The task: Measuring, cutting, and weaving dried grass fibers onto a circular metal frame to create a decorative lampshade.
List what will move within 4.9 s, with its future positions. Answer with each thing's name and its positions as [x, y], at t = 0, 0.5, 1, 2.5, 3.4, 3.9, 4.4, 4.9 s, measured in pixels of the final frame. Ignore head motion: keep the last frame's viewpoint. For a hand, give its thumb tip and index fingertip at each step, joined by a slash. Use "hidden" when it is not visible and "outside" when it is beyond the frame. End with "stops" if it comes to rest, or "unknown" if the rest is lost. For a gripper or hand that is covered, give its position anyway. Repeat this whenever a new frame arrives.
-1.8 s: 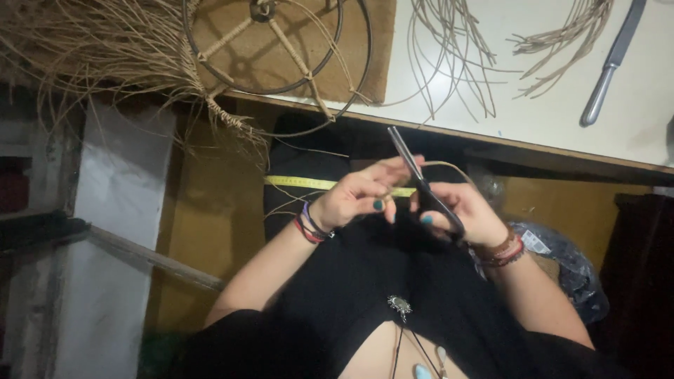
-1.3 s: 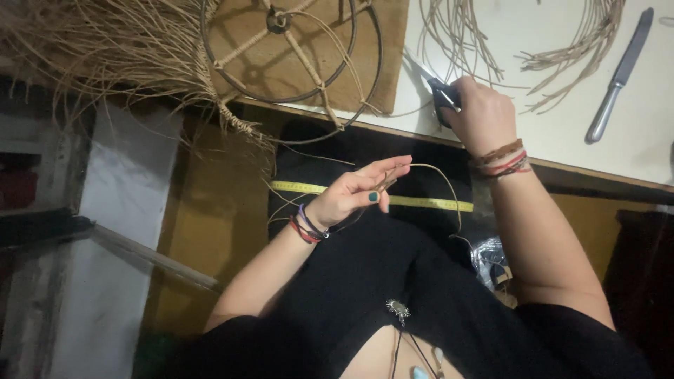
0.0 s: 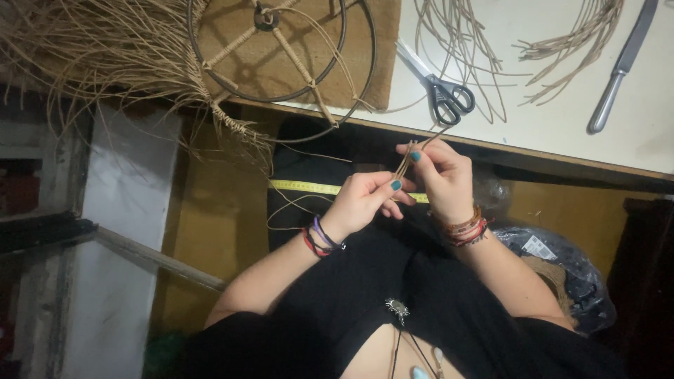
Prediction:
small bundle of cut fibers: [400, 171] [404, 171] [403, 172] [386, 190] [380, 205] [374, 200] [397, 203] [388, 190]
long single fiber strand: [434, 137] [438, 146] [431, 150] hidden hidden hidden hidden hidden
left hand: [398, 182]/[412, 186] [405, 180]/[415, 191] [402, 178]/[410, 198] [399, 164]/[407, 158] [345, 190]/[332, 140] [305, 195]/[311, 195] [401, 230]/[408, 175] [342, 194]/[353, 188]
right hand: [413, 150]/[407, 157] [413, 155]/[409, 165] [409, 163]/[405, 174] [396, 179]/[386, 179] [403, 199]/[398, 203] [465, 212]/[467, 224] [405, 206]/[403, 201] [454, 186]/[447, 185]

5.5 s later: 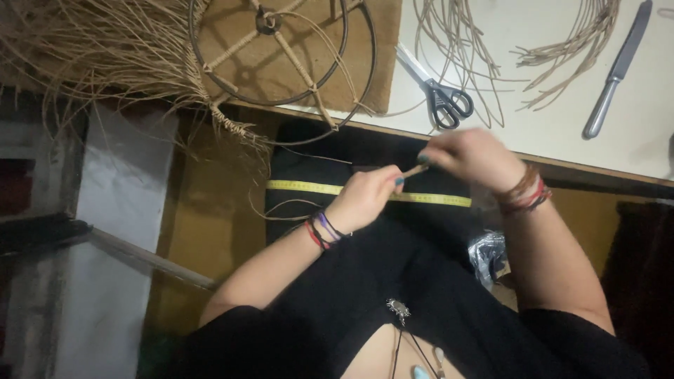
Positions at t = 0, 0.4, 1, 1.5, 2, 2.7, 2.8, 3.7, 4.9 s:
black-handled scissors: [436, 92] [429, 94] [433, 208] [425, 212] [436, 86] [428, 92] stops
small bundle of cut fibers: [400, 177] [379, 171] [380, 177] [392, 207] [366, 191] [380, 167] [385, 171] [335, 195] [352, 180]
long single fiber strand: hidden [445, 173] [446, 177] [440, 196] [438, 201] hidden hidden hidden hidden
left hand: [396, 183]/[401, 184] [380, 170]/[387, 178] [378, 175]/[388, 173] [392, 208]/[396, 227] [372, 182]/[380, 200] [382, 152]/[398, 150] [386, 155]/[401, 153] [191, 147]/[210, 143] [256, 176]/[252, 180]
right hand: [419, 156]/[423, 153] [446, 113]/[453, 94] [436, 238]/[416, 223] [428, 240]/[419, 238] [442, 113]/[456, 87] [390, 183]/[382, 179] [390, 182]/[384, 181] [440, 201]/[440, 215] [449, 190]/[456, 194]

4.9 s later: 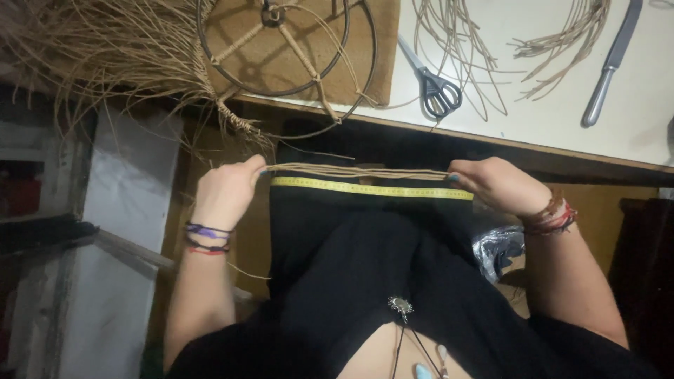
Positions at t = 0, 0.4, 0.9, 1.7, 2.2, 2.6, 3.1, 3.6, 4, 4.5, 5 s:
black-handled scissors: [430, 82] [430, 82] [427, 79] [424, 186] [418, 189] [442, 98] [428, 82] stops
small bundle of cut fibers: [356, 172] [394, 189] [378, 155] [385, 162] [393, 190] [369, 187] [363, 157] [393, 145] [382, 151] [322, 183] [396, 204]
long single fiber strand: hidden hidden [447, 170] [452, 175] [449, 176] [446, 177] [400, 154] hidden hidden hidden hidden
left hand: [261, 169]/[257, 173] [400, 198]/[406, 156] [375, 158]/[382, 163] [379, 167]/[385, 165] [395, 193]/[398, 210] [378, 176]/[387, 191] [362, 150]/[382, 152] [393, 144]/[407, 144] [376, 131]/[388, 131] [183, 140]/[194, 133] [397, 202]/[393, 201]
right hand: [452, 180]/[458, 185] [400, 186]/[404, 182] [440, 106]/[444, 81] [425, 211]/[408, 202] [417, 214]/[408, 213] [437, 138]/[452, 97] [415, 165]/[410, 181] [395, 168]/[391, 176] [390, 167]/[382, 184] [445, 195]/[430, 197] [409, 197]/[413, 201]

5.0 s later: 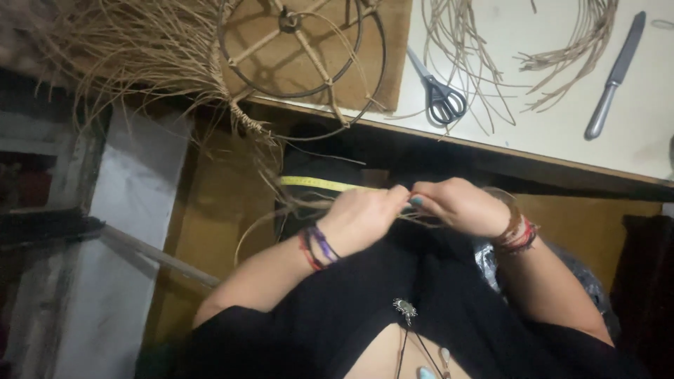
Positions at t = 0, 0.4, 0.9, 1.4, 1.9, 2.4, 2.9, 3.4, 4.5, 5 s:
black-handled scissors: [436, 89] [436, 89] [436, 89] [430, 85] [455, 158] [425, 180] [445, 170] [532, 144] [526, 129] [526, 129]
small bundle of cut fibers: [400, 205] [382, 171] [399, 194] [386, 160] [364, 143] [391, 170] [386, 183] [402, 180] [493, 157] [458, 74]
long single fiber strand: hidden hidden hidden [432, 178] [412, 159] [434, 167] [431, 165] [473, 181] hidden hidden
left hand: [401, 203]/[397, 202] [294, 167]/[297, 166] [409, 200]/[416, 154] [383, 165]/[385, 174] [360, 149]/[367, 159] [389, 174]/[396, 175] [398, 174]/[399, 196] [409, 182]/[432, 169] [415, 208]/[433, 202] [465, 67]/[480, 59]
right hand: [413, 200]/[416, 205] [475, 186]/[479, 201] [410, 189]/[417, 191] [440, 112]/[447, 87] [460, 187]/[448, 177] [417, 197]/[412, 200] [430, 202]/[430, 188] [534, 166]/[541, 156] [639, 134]/[639, 140] [639, 123]/[654, 112]

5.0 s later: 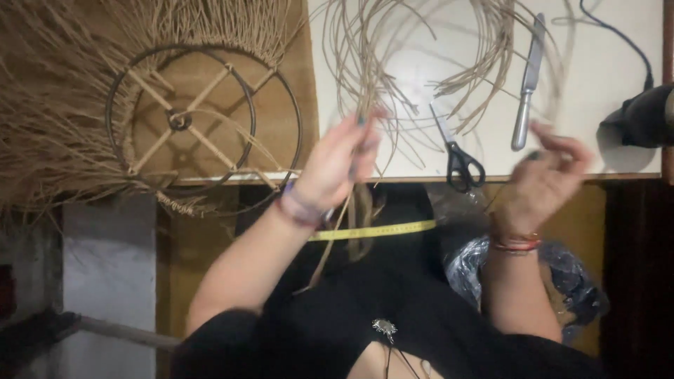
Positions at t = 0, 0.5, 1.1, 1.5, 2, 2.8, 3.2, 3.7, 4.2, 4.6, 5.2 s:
yellow measuring tape: [363, 232] [363, 232] [335, 231] [351, 272] [347, 280] [346, 276] [341, 258] [334, 255] [333, 256] [296, 240] [328, 265]
small bundle of cut fibers: [362, 132] outside hidden hidden hidden hidden hidden hidden hidden hidden hidden
long single fiber strand: hidden hidden [380, 229] [331, 250] [338, 264] [355, 254] [360, 240] [331, 275] [328, 274] [286, 249] [315, 274]
left hand: [366, 125]/[380, 112] [403, 33]/outside [297, 247]/[296, 226] [337, 289]/[343, 275] [345, 306]/[349, 298] [326, 308]/[325, 301] [292, 277]/[293, 270] [318, 272]/[319, 262] [318, 267]/[318, 259] [203, 235]/[203, 231] [309, 275]/[311, 268]
right hand: [544, 149]/[553, 139] [466, 136]/[478, 90] [390, 236]/[381, 241] [345, 255]/[339, 259] [354, 268]/[346, 276] [364, 260]/[355, 261] [370, 247]/[361, 252] [336, 286]/[332, 284] [328, 279]/[326, 287] [370, 262]/[360, 258] [326, 271]/[324, 271]

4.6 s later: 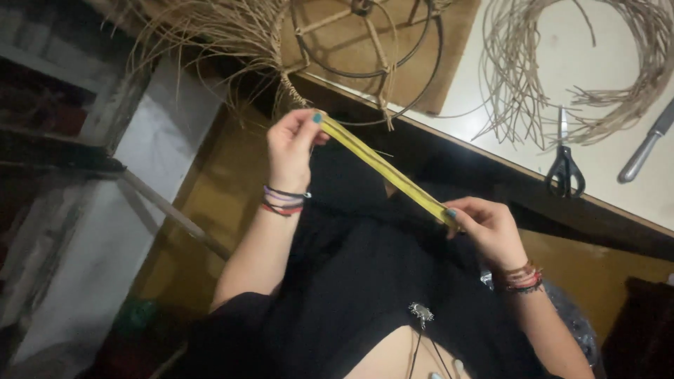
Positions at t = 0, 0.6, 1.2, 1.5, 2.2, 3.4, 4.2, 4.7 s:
yellow measuring tape: [383, 169] [398, 206] [382, 196] [374, 203] [412, 215] [403, 216] [403, 211] [393, 218]
long single fiber strand: [383, 166] [396, 202] [383, 189] [375, 216] [419, 209] [406, 210] [405, 206] [395, 212]
left hand: [318, 119]/[319, 115] [393, 198]/[396, 194] [302, 162]/[303, 165] [316, 172]/[319, 176] [377, 197]/[379, 197] [331, 185]/[325, 193] [323, 179]/[320, 187] [318, 193]/[309, 205]
right hand: [452, 213]/[442, 207] [406, 205]/[403, 204] [463, 219]/[457, 217] [438, 219]/[434, 217] [475, 230]/[470, 226] [485, 240]/[478, 235] [493, 242]/[485, 233] [481, 235]/[475, 232]

